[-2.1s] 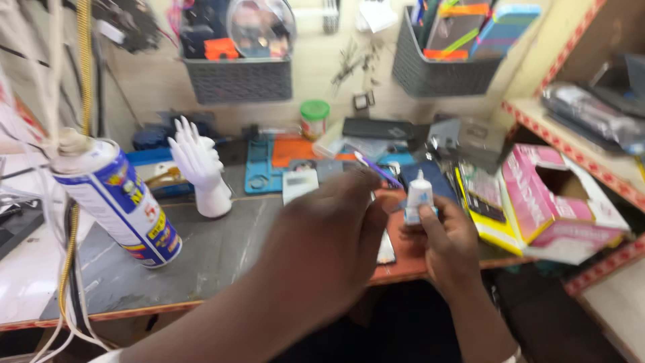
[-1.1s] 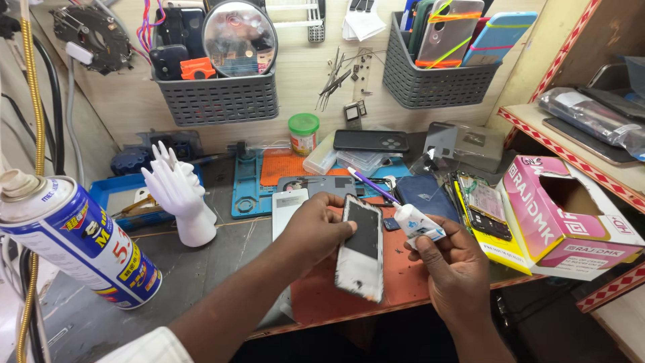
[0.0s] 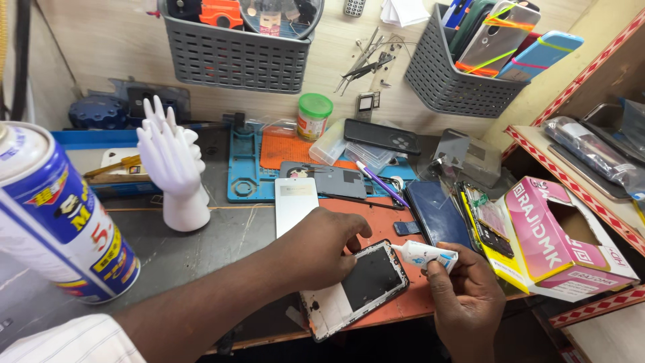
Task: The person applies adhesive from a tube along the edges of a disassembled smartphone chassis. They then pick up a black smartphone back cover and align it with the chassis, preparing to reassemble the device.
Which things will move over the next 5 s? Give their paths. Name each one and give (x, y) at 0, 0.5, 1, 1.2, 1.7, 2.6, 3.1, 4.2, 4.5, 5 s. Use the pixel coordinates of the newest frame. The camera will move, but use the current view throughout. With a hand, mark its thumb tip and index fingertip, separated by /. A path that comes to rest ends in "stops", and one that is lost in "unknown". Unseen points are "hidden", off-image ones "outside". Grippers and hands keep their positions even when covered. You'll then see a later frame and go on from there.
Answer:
white and blue adhesive tube: (427, 256) (413, 261) (404, 262) (403, 262) (403, 263) (405, 260) (402, 263) (404, 264) (404, 263) (431, 256)
left hand: (348, 259)/(366, 234) (350, 253)/(362, 235) (348, 255)/(360, 235) (347, 256)/(359, 236) (350, 258)/(359, 238) (363, 254)/(361, 246) (363, 252)/(361, 247) (361, 252)/(359, 246) (361, 255)/(364, 248) (358, 245)/(362, 222)
right hand: (433, 266)/(442, 245) (419, 271)/(427, 252) (409, 269)/(417, 254) (408, 269)/(416, 255) (408, 269)/(417, 255) (413, 268)/(414, 254) (409, 271)/(411, 261) (412, 272)/(413, 257) (412, 271)/(414, 256) (439, 269)/(440, 252)

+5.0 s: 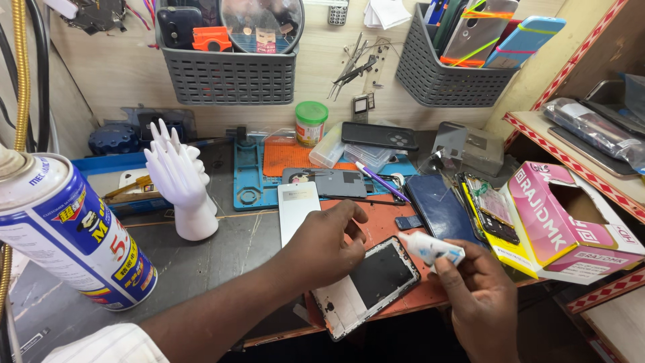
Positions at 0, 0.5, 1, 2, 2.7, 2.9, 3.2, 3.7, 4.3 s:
white and blue adhesive tube: (434, 249) (387, 279) (381, 283) (382, 281) (432, 253) (439, 251) (459, 245) (466, 253) (391, 271)
disassembled smartphone chassis: (365, 287) (363, 288) (364, 290) (364, 291) (369, 288) (374, 285) (378, 290) (389, 265) (383, 268)
left hand: (359, 242)/(362, 220) (338, 268)/(364, 229) (341, 268)/(360, 228) (344, 267)/(359, 228) (357, 278)/(375, 232) (354, 285)/(376, 227) (350, 283)/(374, 247) (373, 249)/(393, 242) (349, 196)/(383, 240)
right hand: (443, 260)/(443, 244) (392, 292)/(403, 272) (384, 294)/(393, 281) (388, 289)/(395, 279) (435, 264)/(442, 251) (441, 262)/(451, 250) (467, 259)/(472, 243) (475, 265)/(476, 243) (399, 274)/(406, 262)

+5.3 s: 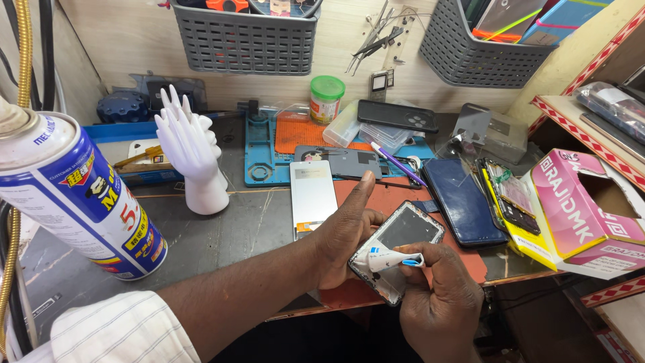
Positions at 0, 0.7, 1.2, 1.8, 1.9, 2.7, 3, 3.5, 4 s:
white and blue adhesive tube: (391, 259) (393, 257) (397, 253) (394, 254) (396, 253) (398, 253) (401, 249) (401, 250) (404, 245)
right hand: (404, 259)/(406, 253) (407, 258)/(408, 250) (413, 257)/(412, 247) (409, 258)/(410, 247) (411, 256)/(411, 246) (414, 255)/(413, 246) (413, 250)/(415, 245) (413, 250)/(415, 246) (418, 246)/(420, 237)

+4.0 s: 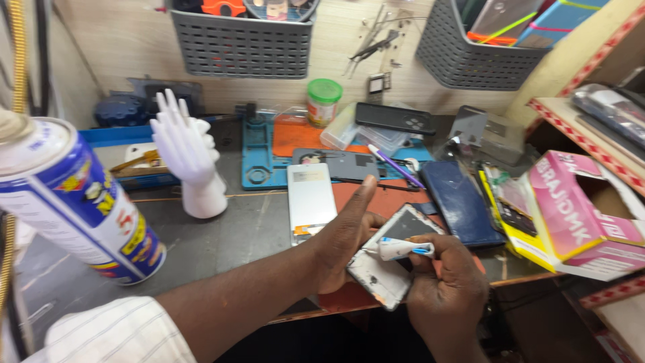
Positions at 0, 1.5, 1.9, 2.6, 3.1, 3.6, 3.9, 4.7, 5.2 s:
white and blue adhesive tube: (403, 249) (413, 260) (400, 262) (401, 261) (407, 257) stops
right hand: (417, 250)/(419, 241) (421, 270)/(431, 253) (407, 271)/(416, 253) (410, 266)/(419, 254) (414, 261)/(423, 247) (414, 261)/(422, 248) (415, 261)/(423, 246) stops

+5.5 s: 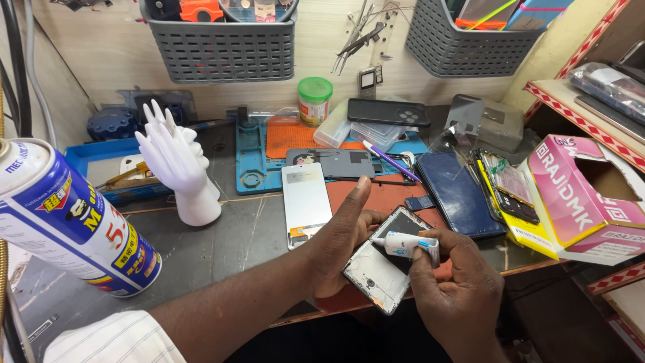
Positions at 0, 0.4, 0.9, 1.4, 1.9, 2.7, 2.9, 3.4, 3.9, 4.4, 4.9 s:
white and blue adhesive tube: (409, 246) (409, 248) (410, 247) (415, 243) (415, 243) (414, 244) (416, 241) (452, 212) (446, 212) (443, 211) (438, 227)
disassembled smartphone chassis: (389, 260) (390, 260) (390, 260) (391, 260) (390, 259) (391, 261) (390, 261) (390, 260) (385, 274) (370, 266) (371, 268)
left hand: (362, 180)/(406, 228) (362, 180)/(404, 228) (362, 181)/(401, 227) (363, 183)/(401, 227) (364, 182)/(402, 226) (364, 184)/(402, 227) (364, 184)/(405, 228) (366, 185)/(397, 228) (394, 268)/(364, 245) (351, 325)/(327, 231) (344, 308)/(315, 225)
right hand: (417, 251)/(425, 238) (417, 252)/(424, 239) (417, 252)/(424, 238) (421, 247)/(429, 234) (421, 247)/(430, 232) (420, 249)/(428, 235) (424, 245)/(433, 231) (455, 227)/(465, 212) (451, 227)/(459, 211) (451, 228)/(456, 208) (454, 229)/(451, 213)

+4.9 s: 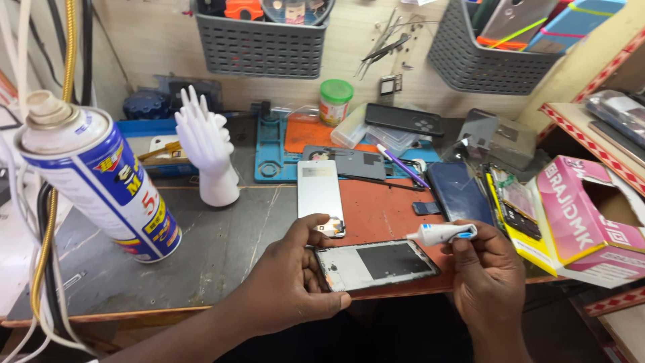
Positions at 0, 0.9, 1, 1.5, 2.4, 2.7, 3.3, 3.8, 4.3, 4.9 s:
white and blue adhesive tube: (444, 234) (397, 238) (396, 242) (393, 242) (396, 244) (397, 244) (401, 243) (474, 266) (452, 287) (398, 276)
disassembled smartphone chassis: (375, 265) (359, 281) (357, 282) (354, 283) (356, 283) (357, 284) stops
left hand: (345, 299)/(325, 219) (306, 307)/(318, 221) (305, 309)/(315, 221) (305, 310)/(313, 220) (306, 308)/(314, 221) (306, 309)/(317, 220) (304, 309)/(313, 221) (316, 321)/(320, 222) (335, 322)/(320, 233) (340, 334)/(335, 229)
right hand: (460, 238)/(458, 222) (412, 239)/(409, 222) (410, 240)/(407, 227) (407, 238)/(404, 229) (408, 240)/(408, 230) (410, 240)/(410, 228) (413, 240)/(412, 229) (479, 285)/(496, 258) (457, 300)/(469, 285) (405, 288)/(414, 275)

